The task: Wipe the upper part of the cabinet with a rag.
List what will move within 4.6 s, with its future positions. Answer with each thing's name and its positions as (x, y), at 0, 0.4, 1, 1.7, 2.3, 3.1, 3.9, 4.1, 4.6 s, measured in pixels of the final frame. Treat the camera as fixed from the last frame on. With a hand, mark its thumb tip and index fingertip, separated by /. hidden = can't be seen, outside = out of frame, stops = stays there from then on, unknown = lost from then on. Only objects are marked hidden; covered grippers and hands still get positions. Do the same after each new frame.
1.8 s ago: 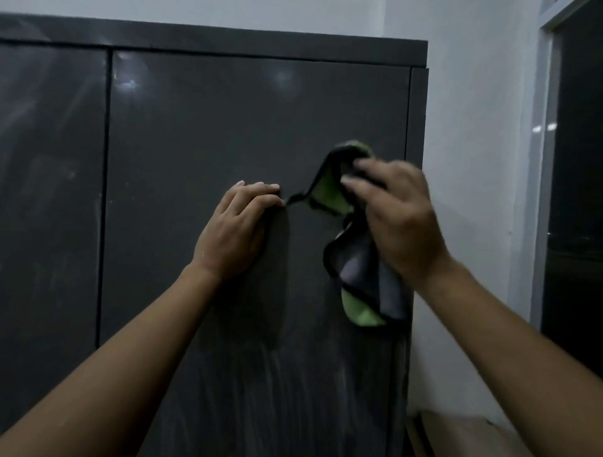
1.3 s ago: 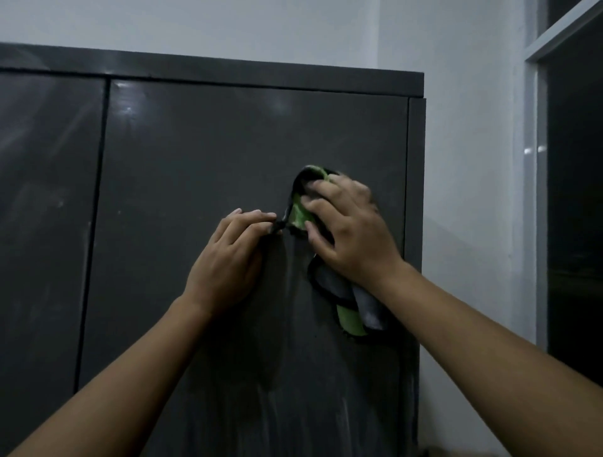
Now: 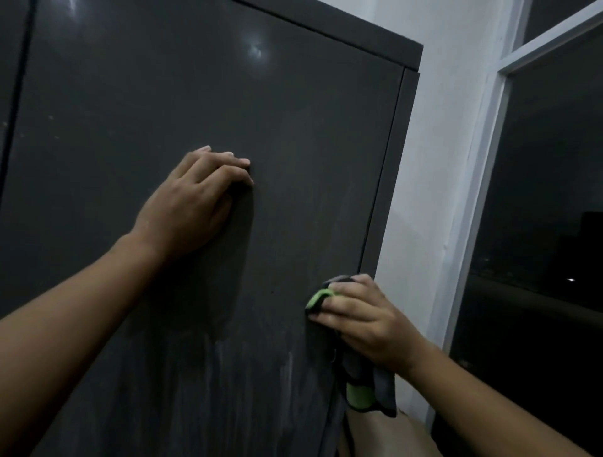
green and grey rag: (358, 344) (340, 263) (351, 166) (323, 234) (306, 243) (290, 296) (279, 312) (293, 333) (270, 352)
right hand: (328, 311)/(314, 305) (341, 218)/(327, 194) (371, 121)/(367, 83) (314, 185)/(296, 167) (298, 191)/(281, 173) (268, 254)/(248, 243) (254, 272)/(233, 262) (252, 297)/(231, 298) (236, 320)/(217, 319)

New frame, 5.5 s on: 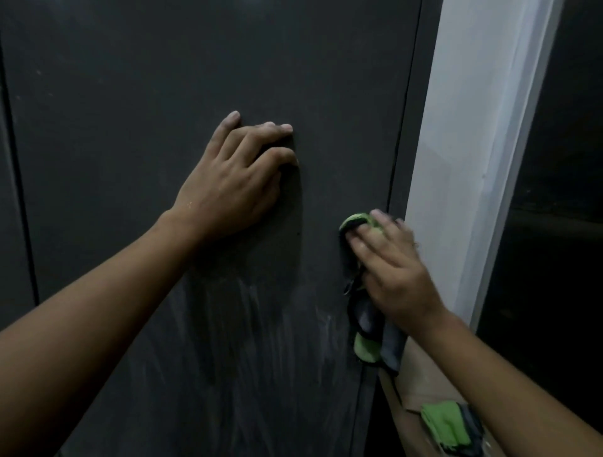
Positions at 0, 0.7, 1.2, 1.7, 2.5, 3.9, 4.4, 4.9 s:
green and grey rag: (372, 292) (264, 307) (219, 294) (252, 286) (202, 222) (80, 218) (60, 170) (105, 31)
left hand: (276, 172)/(284, 150) (209, 180)/(219, 163) (131, 199)/(151, 178) (134, 197)/(151, 178) (76, 91)/(95, 85) outside outside outside
right hand: (370, 249)/(352, 230) (245, 265)/(226, 240) (199, 240)/(179, 232) (230, 237)/(212, 233) (173, 155)/(150, 150) (35, 176)/(10, 170) (6, 111)/outside outside

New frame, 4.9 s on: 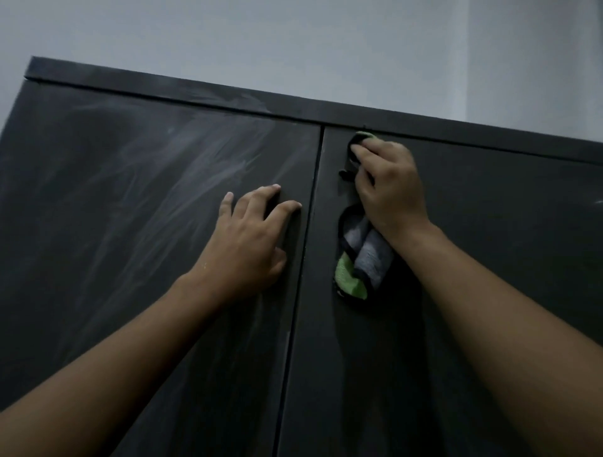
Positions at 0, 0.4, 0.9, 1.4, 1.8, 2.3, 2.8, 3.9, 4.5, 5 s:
green and grey rag: (364, 221) (366, 292) outside outside outside outside outside outside outside outside
left hand: (286, 248)/(297, 195) (282, 250)/(303, 209) (327, 356)/(340, 322) (326, 390)/(342, 360) (319, 389)/(342, 364) (303, 393)/(315, 375) (321, 389)/(348, 362) (398, 412)/(404, 372) (400, 438)/(412, 399) outside/(470, 433)
right hand: (364, 165)/(356, 150) (332, 244)/(317, 229) (381, 445)/(363, 433) outside outside outside outside outside outside outside

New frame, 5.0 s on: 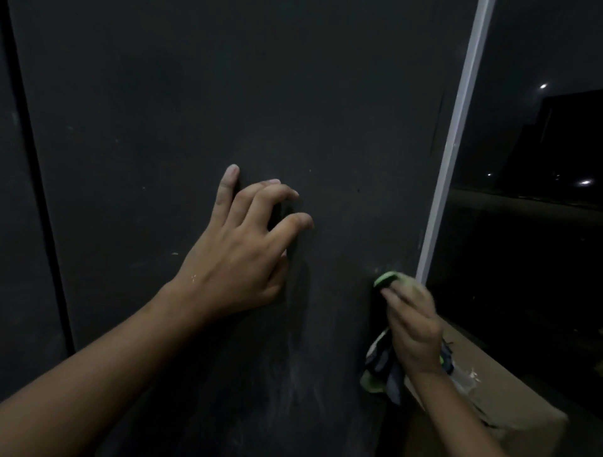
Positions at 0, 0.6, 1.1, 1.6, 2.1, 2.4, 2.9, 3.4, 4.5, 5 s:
green and grey rag: (386, 339) (381, 346) (405, 353) (408, 330) (337, 353) (376, 340) (322, 310) (131, 189) outside outside
left hand: (280, 252)/(297, 218) (286, 257)/(296, 219) (294, 258)/(300, 225) (294, 260)/(301, 228) (288, 272)/(303, 241) (289, 285)/(305, 256) (259, 264)/(288, 240) (66, 142)/(74, 79) outside unknown
right hand: (392, 294)/(388, 281) (374, 309)/(366, 297) (403, 310)/(397, 296) (414, 287)/(412, 269) (330, 319)/(326, 301) (385, 290)/(382, 270) (323, 276)/(304, 252) (49, 125)/(64, 3) outside outside

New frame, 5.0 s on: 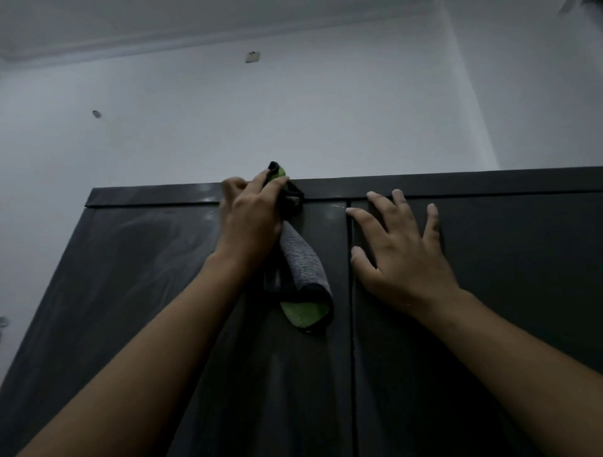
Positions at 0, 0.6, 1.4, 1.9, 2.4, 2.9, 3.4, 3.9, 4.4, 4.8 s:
green and grey rag: (294, 254) (279, 258) (176, 251) (99, 253) (181, 237) (162, 259) (193, 266) (102, 269) (59, 298) (34, 332)
left hand: (270, 206)/(281, 173) (281, 195)/(280, 173) (175, 195)/(186, 175) (87, 206)/(106, 182) (209, 188)/(210, 167) (193, 197)/(206, 179) (231, 224)/(249, 203) (104, 217)/(124, 186) (67, 242)/(88, 211) (60, 274)/(88, 245)
right hand: (355, 247)/(349, 206) (343, 259)/(344, 219) (251, 222)/(259, 182) (248, 235)/(259, 198) (246, 234)/(261, 188) (257, 197)/(270, 179) (286, 183)/(294, 184) (254, 187)/(256, 176) (177, 211)/(192, 180) (171, 214)/(189, 182)

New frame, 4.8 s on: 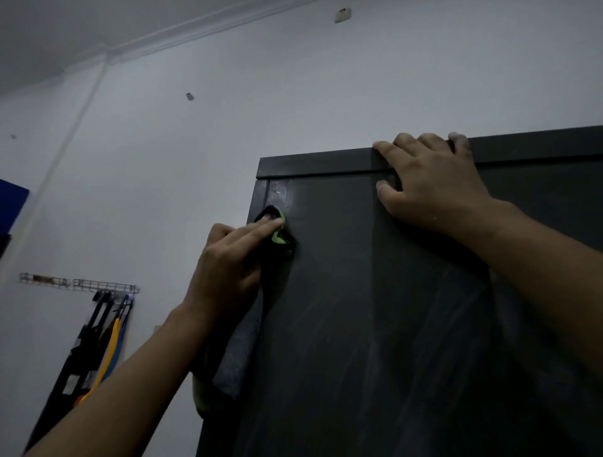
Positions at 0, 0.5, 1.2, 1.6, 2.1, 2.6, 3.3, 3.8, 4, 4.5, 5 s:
green and grey rag: (240, 311) (264, 347) (308, 361) (367, 311) (408, 325) (501, 371) (602, 419) (548, 294) (588, 313) outside (574, 350)
left hand: (256, 250)/(276, 219) (303, 289)/(314, 257) (347, 317)/(365, 272) (388, 252)/(400, 198) (439, 231)/(448, 191) (551, 319)/outside outside (602, 184)/(595, 144) outside (529, 154)/(551, 142) (412, 182)/(406, 144)
right hand: (380, 181)/(379, 143) (380, 182)/(381, 142) (390, 190)/(378, 152) (496, 161)/(491, 128) (519, 173)/(506, 131) outside/(573, 125) (591, 153)/(568, 117) outside outside outside (504, 286)/(479, 271)

